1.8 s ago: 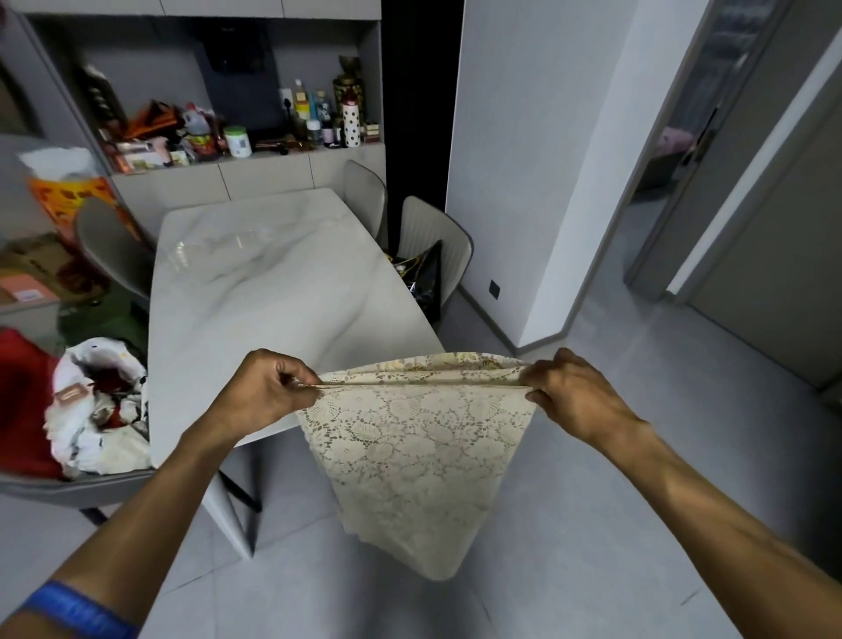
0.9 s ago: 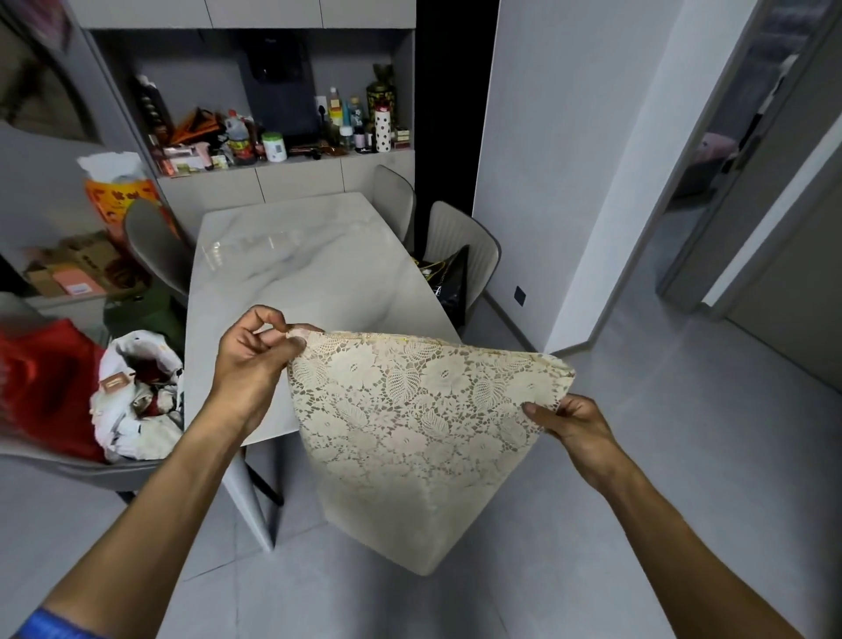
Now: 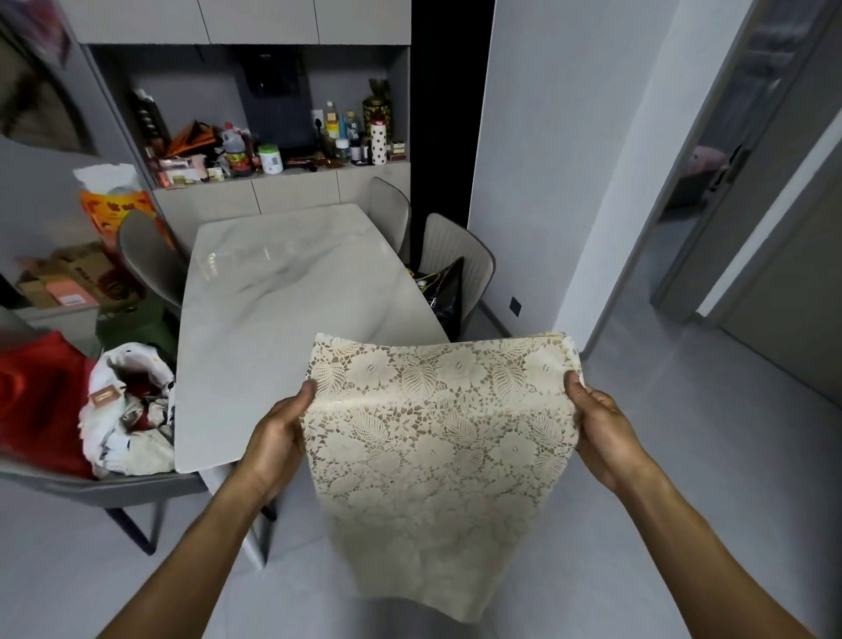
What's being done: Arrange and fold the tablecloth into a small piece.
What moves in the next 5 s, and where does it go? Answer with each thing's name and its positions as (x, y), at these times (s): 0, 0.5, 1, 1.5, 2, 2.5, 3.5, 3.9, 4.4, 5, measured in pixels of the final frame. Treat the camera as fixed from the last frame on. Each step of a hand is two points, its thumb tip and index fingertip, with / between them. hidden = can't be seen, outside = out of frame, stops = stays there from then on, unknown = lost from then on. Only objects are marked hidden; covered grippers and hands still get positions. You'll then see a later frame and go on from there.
cream lace tablecloth: (441, 455) (426, 464) (409, 500) (359, 381) (281, 104) (303, 287) (306, 287) (310, 292) (304, 286) (303, 291)
left hand: (326, 395)/(347, 408) (345, 456)/(344, 444) (324, 414)/(329, 419) (244, 277)/(253, 281) (168, 85)/(174, 83) (250, 383)/(246, 380) (269, 357)/(269, 352) (287, 372)/(275, 366) (274, 347)/(266, 360) (272, 356)/(265, 364)
right hand: (565, 374)/(534, 378) (538, 388)/(519, 402) (509, 419)/(506, 418) (409, 243)/(406, 247) (330, 78)/(329, 79) (374, 358)/(383, 359) (367, 332)/(359, 328) (371, 343)/(371, 340) (364, 321)/(366, 323) (366, 320)/(369, 332)

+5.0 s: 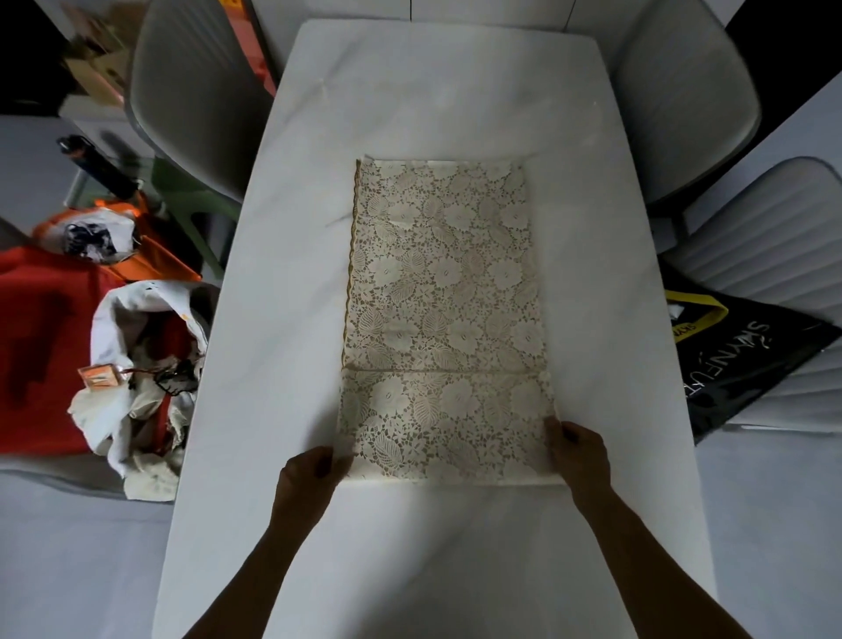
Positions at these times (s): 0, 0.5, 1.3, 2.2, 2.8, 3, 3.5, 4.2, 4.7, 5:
cream lace tablecloth: (447, 327) (447, 325) (453, 366) (448, 347) (456, 392) (453, 444) (454, 384) (525, 219) (490, 416) (490, 407)
left hand: (351, 449)/(332, 478) (345, 455)/(330, 458) (299, 426)/(322, 430) (346, 427)/(343, 420) (330, 477)/(305, 504) (314, 488)/(286, 520) (370, 413)/(348, 388) (397, 334)/(402, 321) (429, 470)/(437, 454) (479, 436)/(465, 434)
right hand: (550, 416)/(547, 449) (555, 451)/(562, 449) (596, 439)/(582, 438) (548, 434)/(549, 438) (566, 490)/(572, 486) (592, 509)/(592, 515) (537, 401)/(548, 399) (556, 314)/(545, 310) (519, 557)/(516, 499) (526, 519)/(524, 466)

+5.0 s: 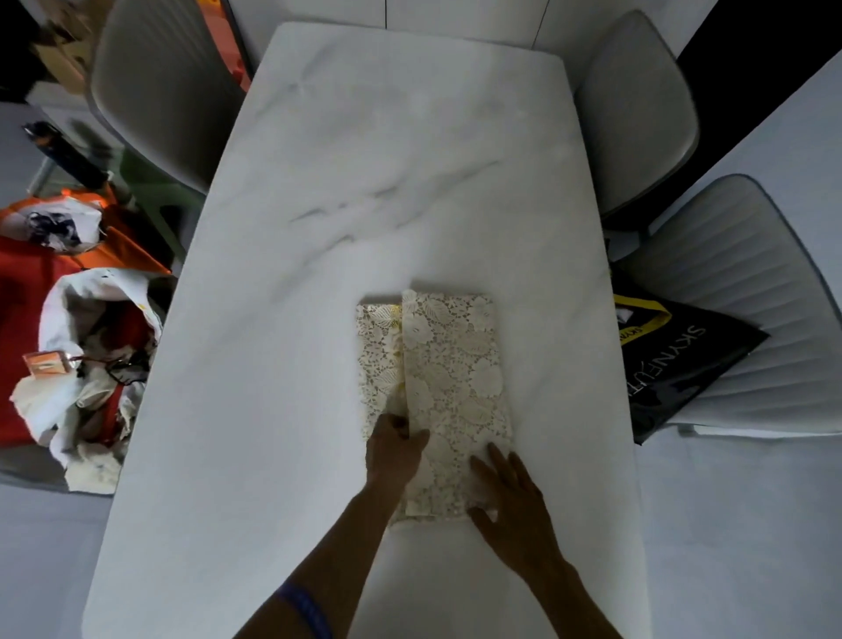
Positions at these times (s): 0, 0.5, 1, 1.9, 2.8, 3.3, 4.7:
cream lace tablecloth: (437, 398) (429, 406) (429, 417) (431, 400) (427, 390) (424, 387) (418, 424)
left hand: (427, 427)/(415, 426) (392, 445)/(394, 435) (371, 490)/(377, 451) (387, 456)/(369, 467) (363, 400)/(357, 443) (360, 397)/(351, 417) (360, 409)/(344, 439)
right hand: (469, 509)/(470, 458) (465, 505)/(470, 462) (499, 494)/(488, 475) (478, 474)/(473, 435) (487, 402)/(486, 426) (466, 456)/(443, 412) (472, 412)/(489, 386)

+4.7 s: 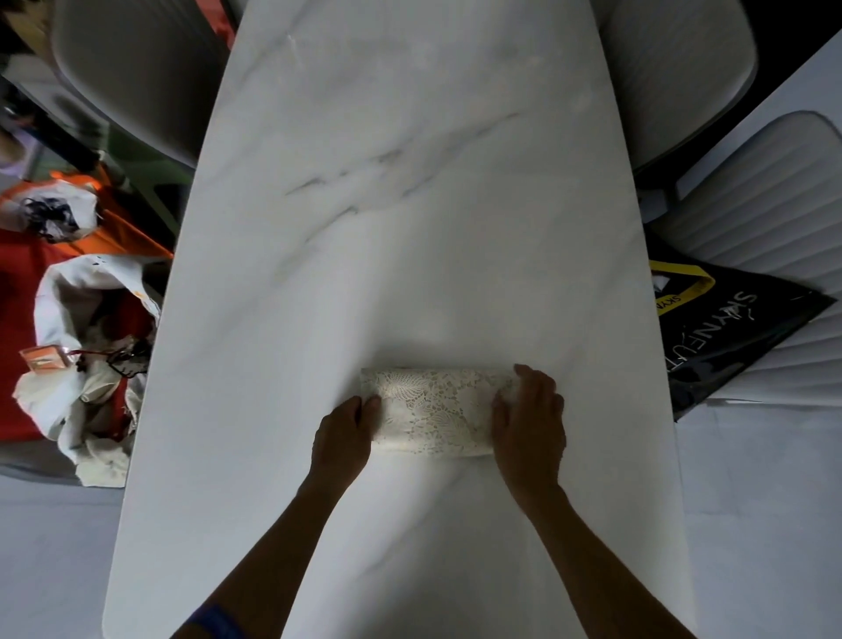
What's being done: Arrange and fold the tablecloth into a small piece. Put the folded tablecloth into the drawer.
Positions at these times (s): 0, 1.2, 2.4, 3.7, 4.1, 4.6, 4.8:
cream lace tablecloth: (437, 412) (439, 406) outside hidden hidden hidden hidden
left hand: (374, 397)/(358, 430) (411, 423)/(364, 376) outside unknown
right hand: (496, 398)/(515, 368) (474, 415)/(515, 378) outside unknown

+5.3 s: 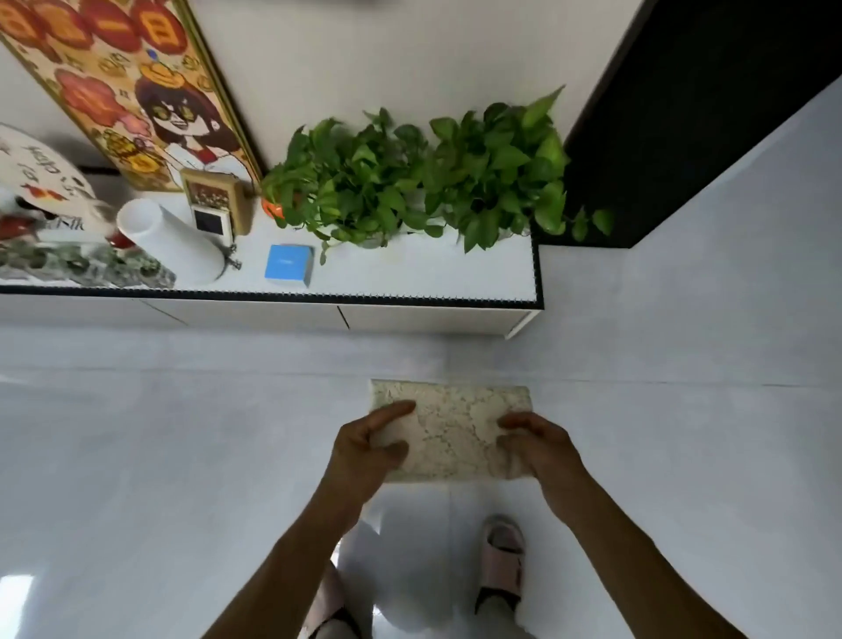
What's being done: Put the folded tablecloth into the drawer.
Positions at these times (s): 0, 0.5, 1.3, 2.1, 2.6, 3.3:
cream lace tablecloth: (451, 431) (399, 374) (409, 368) (441, 356) (432, 359) (427, 368)
grey cabinet drawer: (434, 320) (434, 320) (468, 345) (432, 402) stops
left hand: (402, 450)/(415, 406) (380, 375)/(389, 359) (372, 375)/(373, 355) (405, 362)/(405, 336) (398, 370)/(407, 349) (398, 347)/(402, 339)
right hand: (496, 444)/(495, 427) (450, 366)/(448, 369) (453, 386)/(449, 392) (491, 332)/(465, 345) (465, 355)/(468, 339) (422, 434)/(404, 409)

